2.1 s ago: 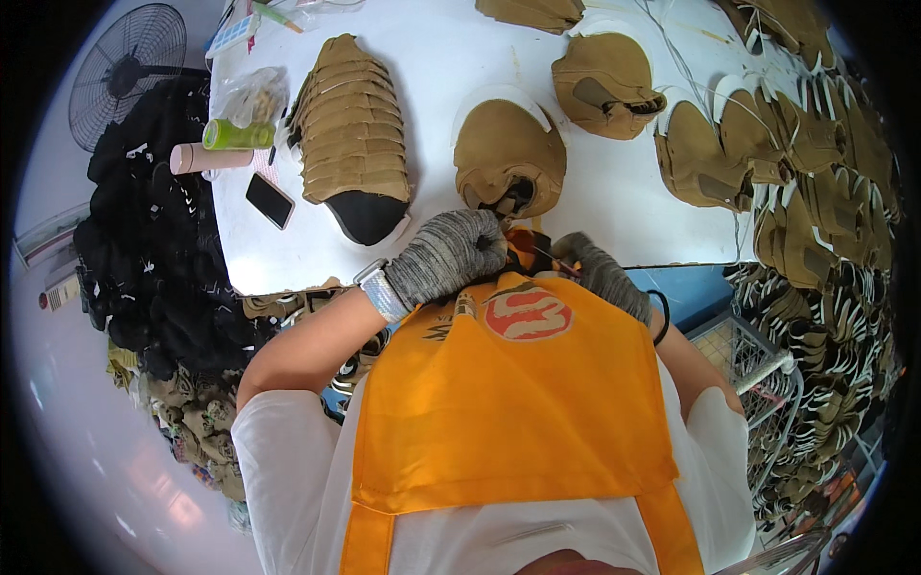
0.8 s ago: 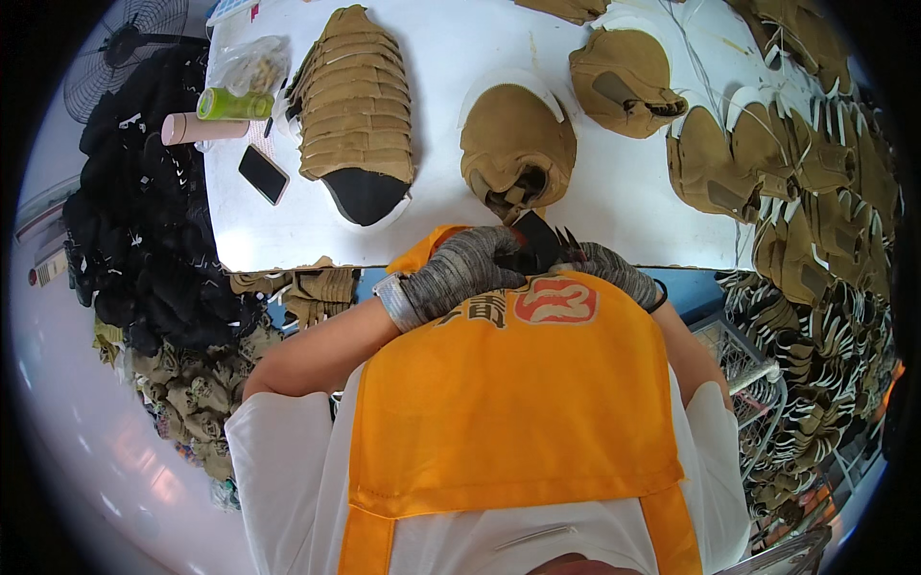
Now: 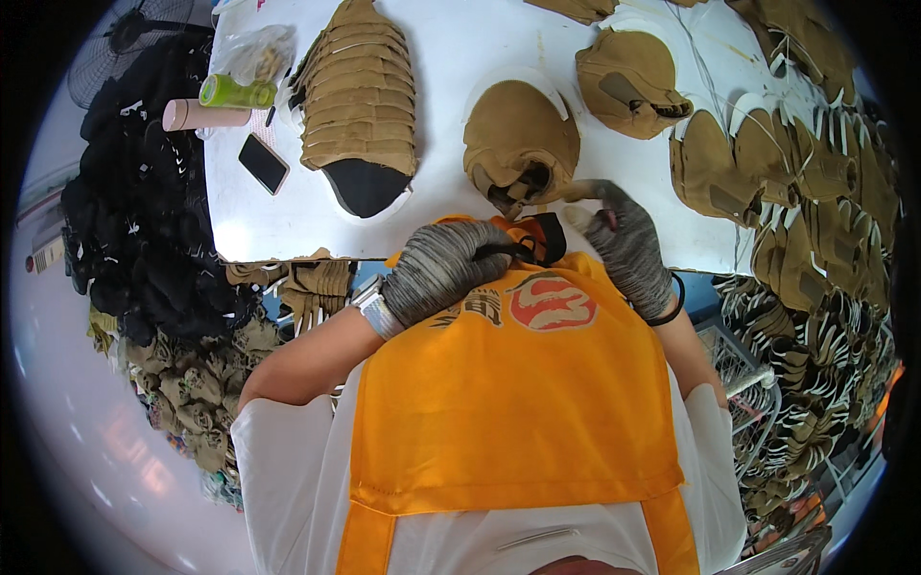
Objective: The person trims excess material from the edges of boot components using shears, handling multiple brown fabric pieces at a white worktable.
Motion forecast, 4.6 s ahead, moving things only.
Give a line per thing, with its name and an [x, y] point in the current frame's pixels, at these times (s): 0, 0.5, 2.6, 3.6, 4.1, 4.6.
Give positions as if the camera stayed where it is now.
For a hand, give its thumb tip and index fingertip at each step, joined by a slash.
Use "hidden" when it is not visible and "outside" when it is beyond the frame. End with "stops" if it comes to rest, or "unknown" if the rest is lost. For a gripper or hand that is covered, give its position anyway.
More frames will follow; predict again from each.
small red-handled shears: [609, 218] [556, 229] [683, 114] [743, 145] [738, 146] [838, 195]
brown boot upper: [629, 82] [629, 82] [644, 74] [669, 89] [675, 85] [797, 99]
left hand: [503, 264]/[507, 241] [490, 258]/[494, 246] [588, 98]/[585, 82] [619, 58]/[620, 86] [621, 47]/[629, 70] [568, 63]/[568, 81]
right hand: [569, 222]/[566, 203] [530, 268]/[520, 239] [667, 108]/[679, 98] [734, 123]/[724, 114] [719, 125]/[730, 123] [835, 173]/[823, 162]

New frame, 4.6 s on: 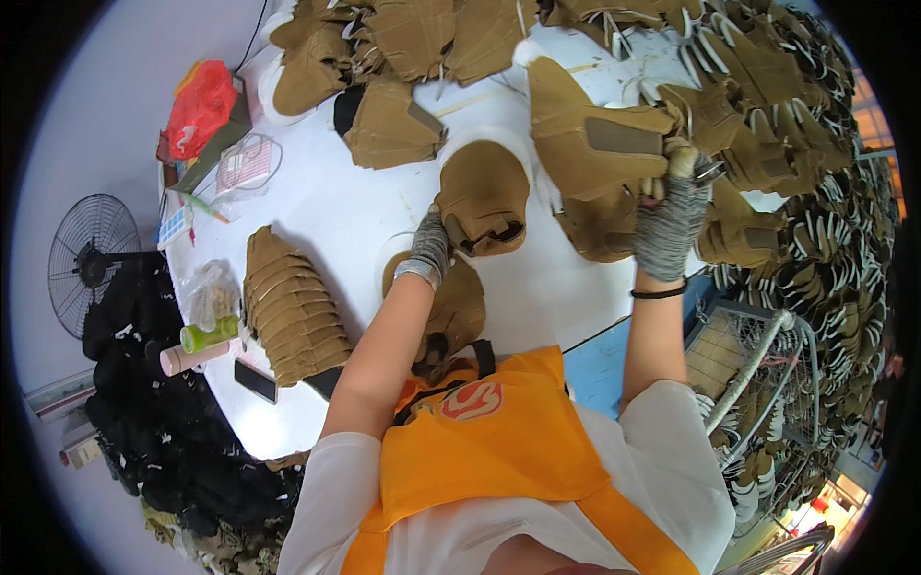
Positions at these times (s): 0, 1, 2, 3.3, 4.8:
small red-handled shears: [707, 172] [439, 361] [406, 314] [436, 321] [429, 354]
brown boot upper: [593, 137] [336, 364] [320, 360] [276, 308] [411, 275]
left hand: [440, 202]/[452, 212] [287, 395]/[331, 303] [295, 415]/[315, 339] [311, 403]/[282, 330] [391, 380]/[403, 345]
right hand: [691, 154]/[675, 153] [421, 326]/[366, 329] [402, 349]/[400, 301] [415, 354]/[407, 320] [396, 365]/[393, 341]

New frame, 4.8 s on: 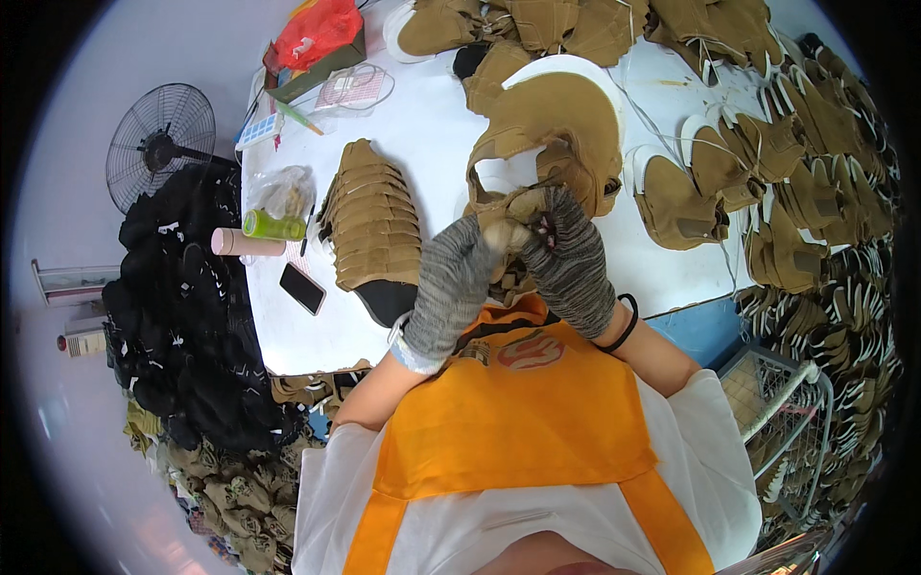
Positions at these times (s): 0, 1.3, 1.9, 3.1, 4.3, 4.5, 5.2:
small red-handled shears: [545, 227] hidden hidden [561, 240] hidden hidden [591, 175]
brown boot upper: [550, 151] [484, 182] [484, 176] [495, 201] [484, 192] [486, 193] [501, 197]
left hand: [508, 239]/[517, 222] [519, 267]/[509, 257] [514, 263]/[506, 248] [495, 277]/[498, 253] [485, 273]/[498, 257] [486, 267]/[502, 253] [471, 276]/[482, 248]
right hand: [511, 233]/[515, 208] [542, 254]/[518, 209] [536, 247]/[520, 207] [528, 248]/[535, 216] [528, 264]/[514, 232] [532, 258]/[524, 227] [566, 194]/[559, 192]

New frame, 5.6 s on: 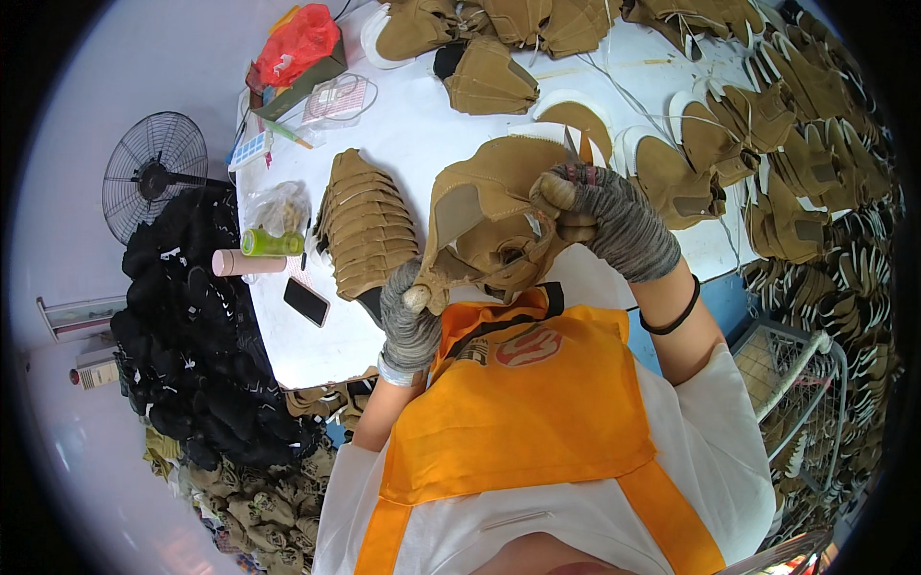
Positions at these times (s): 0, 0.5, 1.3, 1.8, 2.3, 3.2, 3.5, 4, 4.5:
small red-handled shears: [578, 155] [582, 175] [560, 236] [524, 216] [575, 130] hidden hidden [564, 229] [565, 257]
brown boot upper: [492, 216] [487, 191] [430, 236] [457, 275] [450, 272] [491, 126] [464, 140] [474, 211] [503, 254]
left hand: [407, 297]/[421, 264] [367, 251]/[424, 218] [375, 299]/[382, 221] [409, 334]/[423, 276] [410, 336]/[416, 278] [456, 253]/[434, 240] [496, 257]/[484, 215] [406, 227]/[437, 199] [444, 273]/[458, 265]
right hand: [544, 183]/[546, 207] [555, 206]/[544, 180] [542, 273]/[515, 209] [526, 173]/[493, 163] [537, 150]/[537, 112] [577, 160]/[552, 158] [530, 208]/[529, 181] [569, 190]/[554, 212] [543, 261]/[544, 256]

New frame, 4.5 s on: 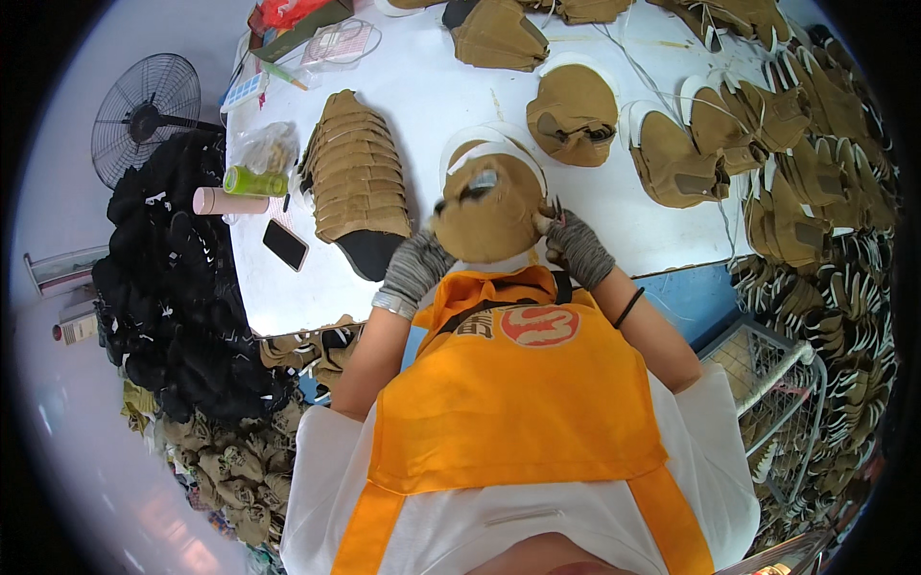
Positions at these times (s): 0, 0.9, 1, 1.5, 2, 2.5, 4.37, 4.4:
small red-handled shears: [557, 216] [551, 200] [552, 198] [552, 186] [556, 190] [555, 182] [703, 100] [703, 95]
brown boot upper: [492, 206] [488, 185] [488, 185] [491, 193] [495, 177] [479, 162] [492, 176] [492, 176]
brown boot upper: [573, 111] [573, 111] [573, 111] [573, 111] [573, 111] [573, 111] [604, 53] [602, 47]
stack of brown boot uppers: [489, 194] [498, 186] [496, 184] [497, 192] [491, 181] [479, 165] [491, 188] [491, 188]
left hand: [428, 219]/[443, 213] [444, 222]/[449, 209] [429, 208]/[441, 211] [454, 193]/[451, 194] [509, 228]/[486, 178] [486, 186]/[460, 155] [497, 54]/[505, 53] [504, 41]/[520, 46]
right hand: [533, 216]/[534, 212] [538, 203]/[536, 206] [539, 200]/[539, 206] [533, 189]/[538, 197] [536, 186]/[536, 184] [541, 185]/[546, 186] [682, 86]/[674, 88] [681, 83]/[673, 85]

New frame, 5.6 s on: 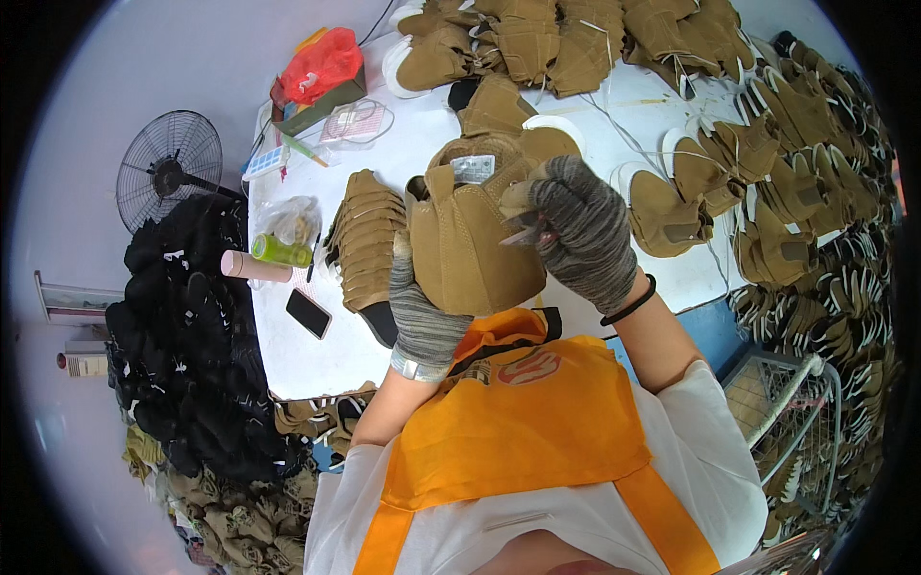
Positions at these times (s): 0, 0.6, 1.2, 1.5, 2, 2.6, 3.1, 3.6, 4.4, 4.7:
small red-handled shears: [530, 234] [530, 218] [529, 202] [539, 203] [556, 205] [577, 207] [560, 190] [548, 175] [530, 153] [537, 136]
brown boot upper: [475, 230] [498, 255] [490, 277] [499, 262] [479, 199] [512, 157] [490, 184] [488, 215] [473, 206] [477, 205]
left hand: [398, 243]/[434, 211] [417, 240]/[448, 229] [458, 255]/[425, 208] [458, 257]/[424, 216] [469, 265]/[447, 282] [507, 295]/[480, 284] [490, 293]/[504, 276] [488, 298]/[502, 274] [439, 296]/[449, 275] [452, 295]/[473, 281]
right hand: [534, 216]/[520, 190] [512, 207]/[510, 180] [499, 210]/[486, 168] [508, 207]/[497, 172] [546, 287]/[543, 268] [548, 200]/[539, 168] [531, 199]/[523, 168] [527, 176]/[522, 154] [517, 167]/[517, 193] [519, 140]/[522, 166]

